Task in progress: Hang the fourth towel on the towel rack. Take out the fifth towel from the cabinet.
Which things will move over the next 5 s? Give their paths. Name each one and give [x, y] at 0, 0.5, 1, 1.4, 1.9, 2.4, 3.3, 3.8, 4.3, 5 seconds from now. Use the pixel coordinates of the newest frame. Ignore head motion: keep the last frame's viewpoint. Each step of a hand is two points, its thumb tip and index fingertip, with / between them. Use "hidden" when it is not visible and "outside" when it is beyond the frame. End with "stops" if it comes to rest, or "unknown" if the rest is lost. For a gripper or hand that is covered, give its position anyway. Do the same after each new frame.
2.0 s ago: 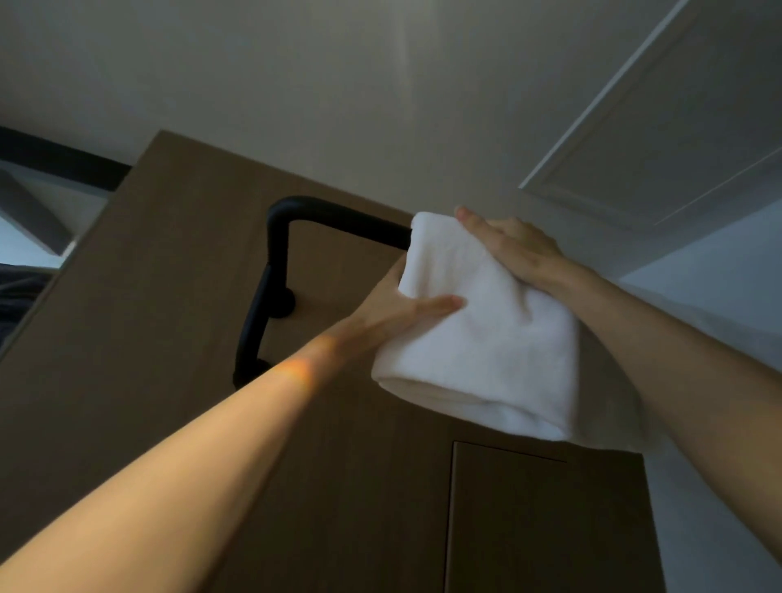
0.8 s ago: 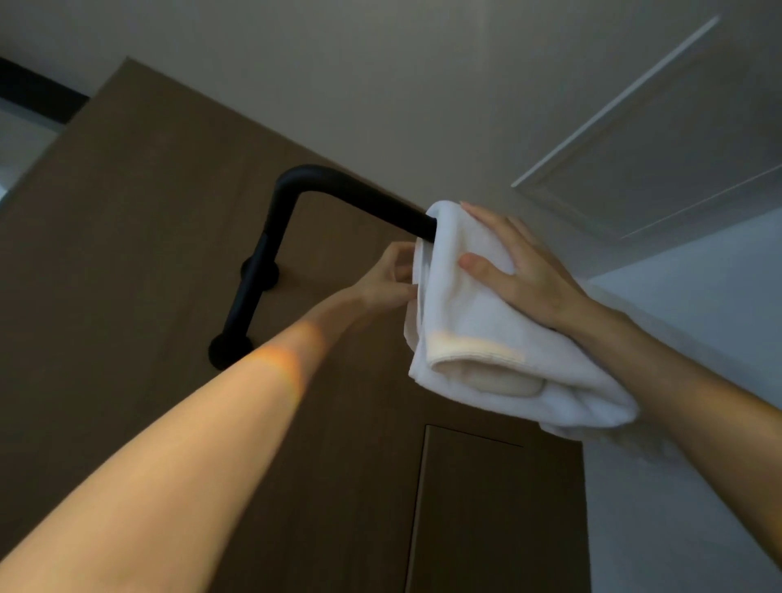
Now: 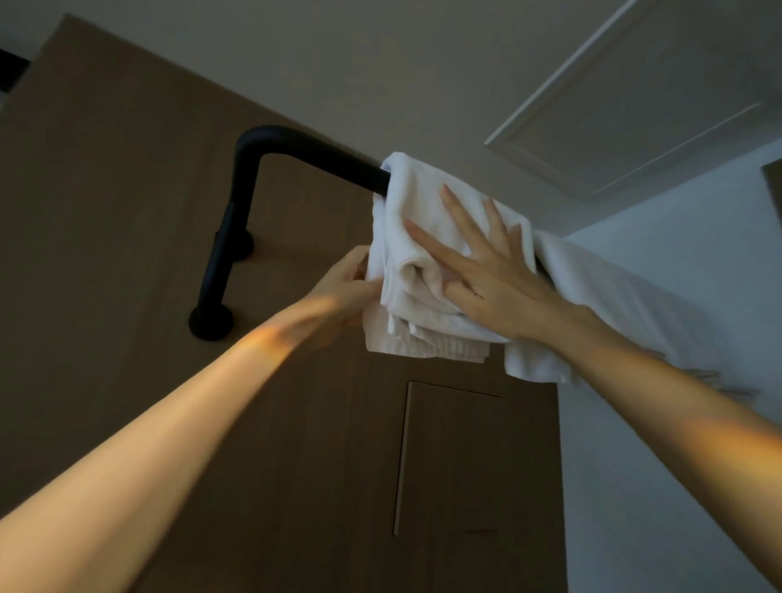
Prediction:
left hand: [405, 278]/[398, 259] [429, 248]/[417, 264] [440, 276]/[420, 253] [436, 267]/[408, 244] [432, 279]/[410, 263] [433, 279]/[419, 271] [425, 302]/[382, 267] outside/[444, 507] unknown
right hand: [436, 276]/[408, 221] [474, 327]/[456, 254] [491, 337]/[465, 284] [499, 228]/[488, 205] [406, 170]/[420, 169] [464, 206]/[470, 184] [519, 306]/[502, 260] outside/[533, 537] outside unknown

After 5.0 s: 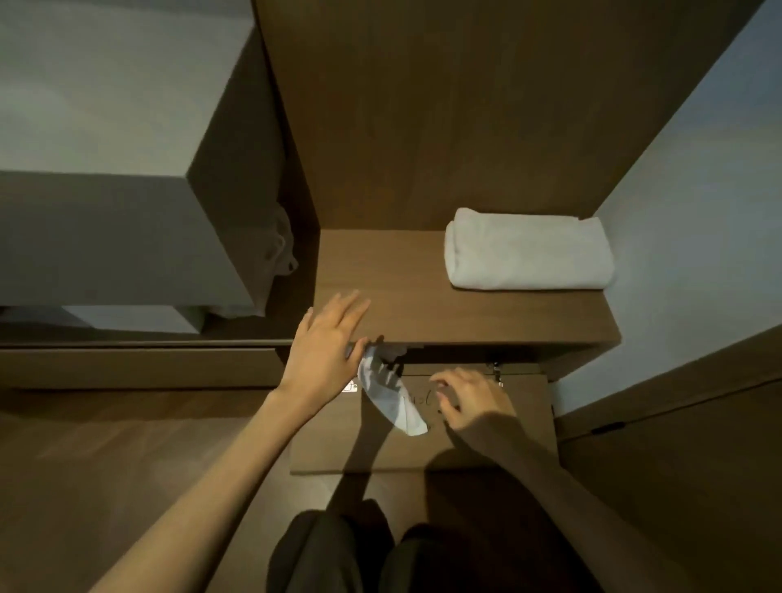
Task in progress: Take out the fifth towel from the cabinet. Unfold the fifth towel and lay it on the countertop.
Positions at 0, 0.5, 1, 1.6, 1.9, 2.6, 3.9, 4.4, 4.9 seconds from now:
white hand towel with a label: [389, 389] [378, 397] [378, 397] [422, 434] [435, 429] [399, 436] hidden hidden hidden
left hand: [364, 335]/[368, 293] [360, 359]/[361, 333] [364, 364]/[360, 332] [420, 395]/[431, 358] [415, 387]/[417, 381] [423, 384]/[415, 389] [246, 175]/[236, 196] unknown
right hand: [436, 388]/[428, 376] [392, 401]/[393, 382] [395, 401]/[400, 389] [459, 394]/[454, 393] [495, 400]/[485, 396] [428, 390]/[431, 380] unknown

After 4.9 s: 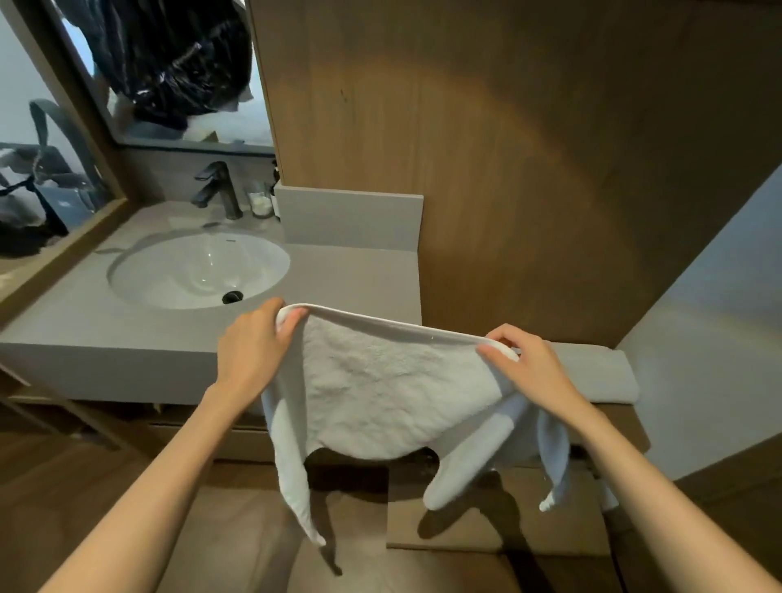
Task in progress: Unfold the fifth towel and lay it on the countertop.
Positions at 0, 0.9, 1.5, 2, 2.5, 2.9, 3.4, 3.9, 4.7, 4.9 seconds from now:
white hand towel with a label: [391, 391] [347, 289] [341, 304] [331, 310] [326, 307] [329, 320] [327, 309] [316, 275] stops
left hand: [301, 306]/[286, 323] [302, 202]/[296, 210] [303, 255]/[297, 238] [295, 251]/[287, 246] [305, 240]/[310, 242] [318, 273]/[319, 276] [318, 270]/[318, 271] [320, 218]/[321, 219] [339, 222]/[343, 211] [334, 226]/[344, 211]
right hand: [478, 346]/[478, 349] [412, 210]/[412, 219] [368, 275]/[373, 247] [355, 304]/[362, 275] [313, 297]/[318, 264] [401, 268]/[407, 257] [417, 253]/[417, 261] [359, 211]/[365, 223] [355, 207]/[344, 221] [348, 211]/[343, 210]

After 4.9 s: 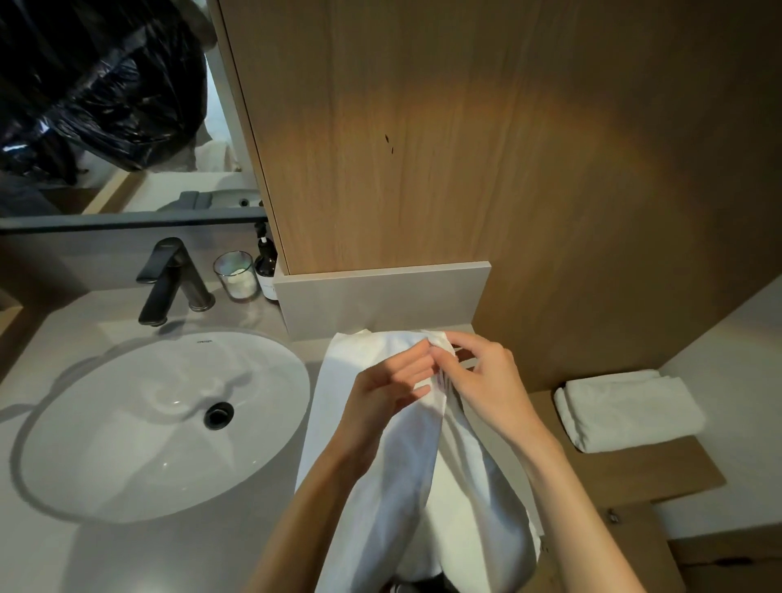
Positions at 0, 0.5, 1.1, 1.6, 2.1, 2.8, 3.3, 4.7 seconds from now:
white hand towel with a label: [415, 471] [415, 509] outside outside outside [413, 508] [409, 458] [406, 428]
left hand: [418, 376]/[431, 348] [403, 395]/[435, 375] [429, 468]/[407, 462] outside/[488, 588] outside [267, 356]/[263, 350] [279, 335]/[276, 333] [335, 364]/[320, 344]
right hand: [434, 345]/[423, 343] [507, 403]/[481, 387] outside outside [731, 562]/[697, 558] [557, 360]/[548, 356] [515, 325]/[511, 325] [439, 356]/[435, 340]

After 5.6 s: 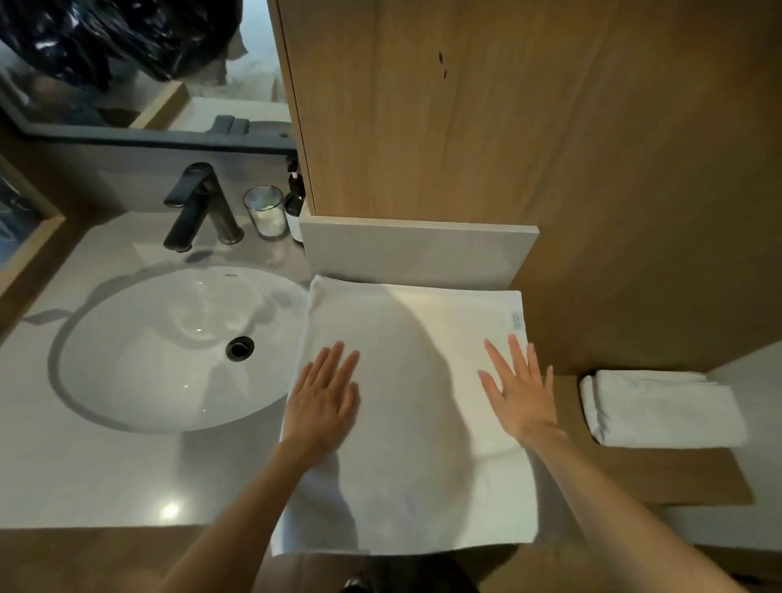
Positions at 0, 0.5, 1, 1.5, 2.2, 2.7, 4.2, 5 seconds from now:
white hand towel with a label: [412, 416] [412, 416] [412, 416] [422, 421] [422, 422] [425, 425] [412, 423] [412, 423]
left hand: [352, 383]/[353, 349] [387, 446]/[382, 406] [360, 448]/[355, 404] [358, 448]/[357, 409] [408, 575]/[394, 475] [294, 527]/[315, 481] [341, 488]/[338, 451] [381, 459]/[380, 415]
right hand: [485, 370]/[489, 341] [421, 452]/[426, 412] [493, 479]/[502, 433] [545, 504]/[565, 470] [546, 504]/[563, 504] [549, 508]/[561, 532] [488, 505]/[486, 453] [556, 530]/[567, 482]

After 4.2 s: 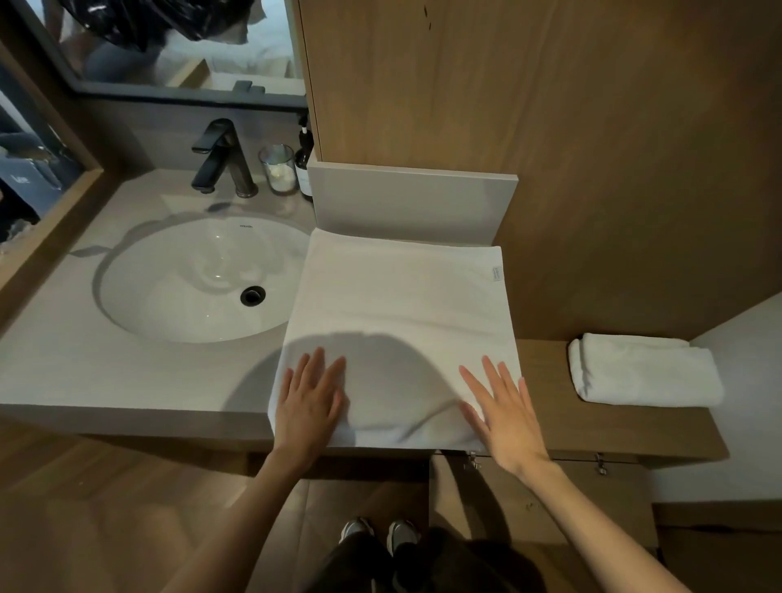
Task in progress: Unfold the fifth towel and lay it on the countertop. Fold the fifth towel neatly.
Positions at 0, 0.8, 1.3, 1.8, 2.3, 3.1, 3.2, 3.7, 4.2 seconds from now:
white hand towel with a label: [401, 340] [401, 340] [401, 340] [400, 340] [400, 358] [397, 359] [398, 358] [399, 363] [401, 371]
left hand: [338, 386]/[337, 362] [373, 365]/[373, 332] [385, 339]/[382, 307] [340, 340]/[340, 311] [327, 365]/[325, 356] [370, 386]/[368, 391] [338, 360]/[334, 346] [286, 339]/[290, 318] [290, 337]/[306, 314]
right hand: [461, 401]/[463, 364] [521, 427]/[532, 389] [423, 356]/[420, 322] [453, 349]/[459, 319] [460, 365]/[445, 339] [428, 345]/[412, 331] [452, 347]/[442, 328] [498, 357]/[502, 336] [528, 355]/[522, 339]

